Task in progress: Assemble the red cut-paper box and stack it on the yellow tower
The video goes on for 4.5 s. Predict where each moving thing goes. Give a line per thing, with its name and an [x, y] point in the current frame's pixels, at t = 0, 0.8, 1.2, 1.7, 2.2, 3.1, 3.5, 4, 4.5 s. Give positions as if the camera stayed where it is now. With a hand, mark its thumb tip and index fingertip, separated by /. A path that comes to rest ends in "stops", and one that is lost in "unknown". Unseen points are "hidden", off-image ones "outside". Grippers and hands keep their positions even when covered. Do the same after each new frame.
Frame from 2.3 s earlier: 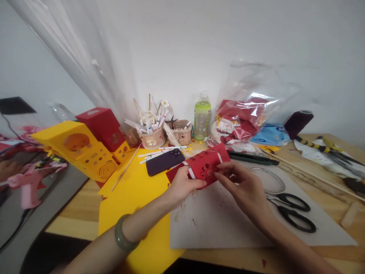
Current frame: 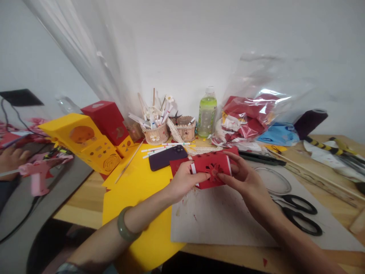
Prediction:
left hand: [212, 175]/[212, 165] [210, 164]/[209, 163] [208, 162]/[206, 160] [208, 165]/[205, 162] [208, 166]/[206, 163] [211, 165]/[208, 161] [208, 162]/[206, 161] [211, 168]/[207, 163] [210, 166]/[207, 161]
right hand: [217, 170]/[221, 152] [213, 172]/[219, 152] [213, 177]/[217, 151] [213, 178]/[217, 151] [213, 179]/[218, 153] [211, 177]/[217, 153] stops

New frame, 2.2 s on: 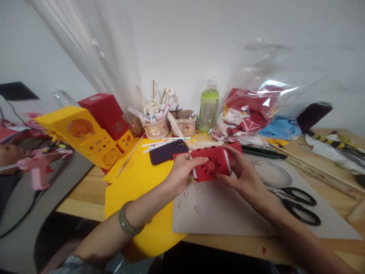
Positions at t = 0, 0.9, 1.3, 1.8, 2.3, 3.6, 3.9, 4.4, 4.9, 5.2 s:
red cut-paper box: [210, 164] [210, 163] [209, 163] [209, 163] [209, 162] [213, 169] [213, 160] [210, 153] [208, 142] [208, 147]
red paper flower cutout: [211, 165] [213, 165] [211, 165] [213, 165] [213, 165] hidden hidden [215, 162] [226, 160] [225, 166]
right hand: [215, 172]/[220, 147] [213, 170]/[219, 147] [212, 171]/[218, 147] [213, 169]/[218, 147] [212, 170]/[218, 147] [247, 173]/[237, 161] [247, 169]/[238, 155] [218, 161]/[219, 161] [232, 161]/[235, 168] [230, 165]/[231, 171]

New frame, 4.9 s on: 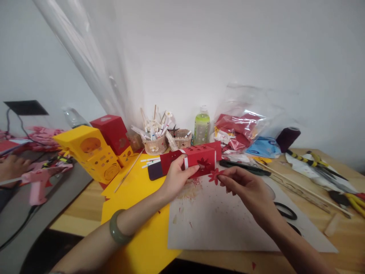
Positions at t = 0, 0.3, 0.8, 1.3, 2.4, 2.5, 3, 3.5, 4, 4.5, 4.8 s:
red cut-paper box: [199, 160] [199, 164] [203, 168] [206, 170] [214, 176] [214, 177] [214, 176] [212, 175] [213, 177] [211, 174] [209, 173]
red paper flower cutout: [214, 176] [214, 181] [208, 175] [211, 177] [216, 182] [217, 183] [218, 181] [214, 179] [214, 180] [241, 164] [219, 176]
left hand: [200, 164]/[199, 157] [203, 174]/[203, 165] [209, 178]/[205, 168] [211, 180]/[208, 169] [204, 188]/[209, 174] [205, 189]/[209, 174] [206, 189]/[211, 174] [203, 187]/[208, 172] [205, 188]/[209, 172] [205, 187]/[210, 168] [205, 184]/[207, 170]
right hand: [219, 176]/[222, 182] [217, 179]/[219, 186] [209, 174]/[214, 182] [214, 176]/[218, 185] [219, 182]/[228, 193] [219, 183]/[228, 194] [219, 178]/[232, 195] [218, 179]/[229, 193] [218, 180]/[227, 192] [236, 166]/[241, 180] [221, 175]/[223, 185]

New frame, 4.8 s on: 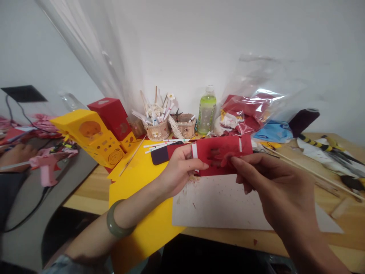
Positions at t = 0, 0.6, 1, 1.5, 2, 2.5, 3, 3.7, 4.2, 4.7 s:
red cut-paper box: [217, 155] [219, 157] [218, 158] [217, 160] [219, 164] [219, 165] [218, 163] [218, 163] [217, 165] [216, 166]
red paper flower cutout: [228, 158] [223, 161] [221, 161] [219, 164] [222, 166] [235, 166] [228, 164] [222, 164] stops
left hand: [211, 167]/[214, 152] [214, 168]/[215, 153] [214, 169]/[216, 153] [217, 166]/[217, 153] [220, 170]/[219, 157] [210, 174]/[218, 160] [207, 172]/[221, 160] [208, 173]/[218, 162] [206, 172]/[220, 161] [209, 174]/[216, 165]
right hand: [230, 157]/[232, 168] [227, 163]/[232, 175] [227, 165]/[233, 177] [224, 166]/[229, 174] [228, 167]/[231, 173] [239, 169]/[246, 178] [232, 160]/[234, 165] [227, 160]/[238, 166] [230, 158]/[235, 165] [223, 155]/[229, 160]

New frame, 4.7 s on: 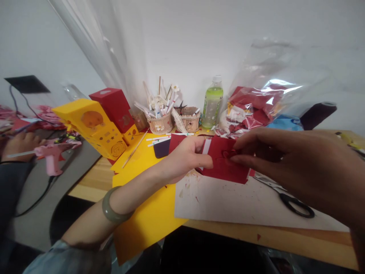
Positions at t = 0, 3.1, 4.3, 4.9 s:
red cut-paper box: [225, 158] hidden [216, 164] [216, 164]
right hand: [234, 147]/[239, 153] [308, 153]/[320, 144] [199, 119]/[193, 119] [198, 120]/[191, 125]

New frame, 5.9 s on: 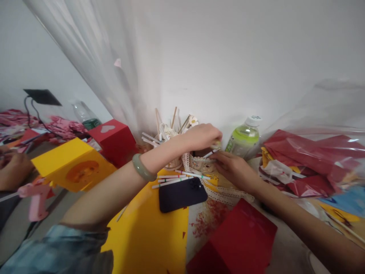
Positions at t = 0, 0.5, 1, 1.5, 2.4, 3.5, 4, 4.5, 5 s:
small yellowish tape roll: [216, 145] [236, 177] outside outside hidden hidden hidden hidden hidden
left hand: [215, 140]/[217, 144] [234, 171]/[232, 165] outside unknown
right hand: [216, 163]/[208, 161] [256, 191]/[243, 170] outside outside unknown

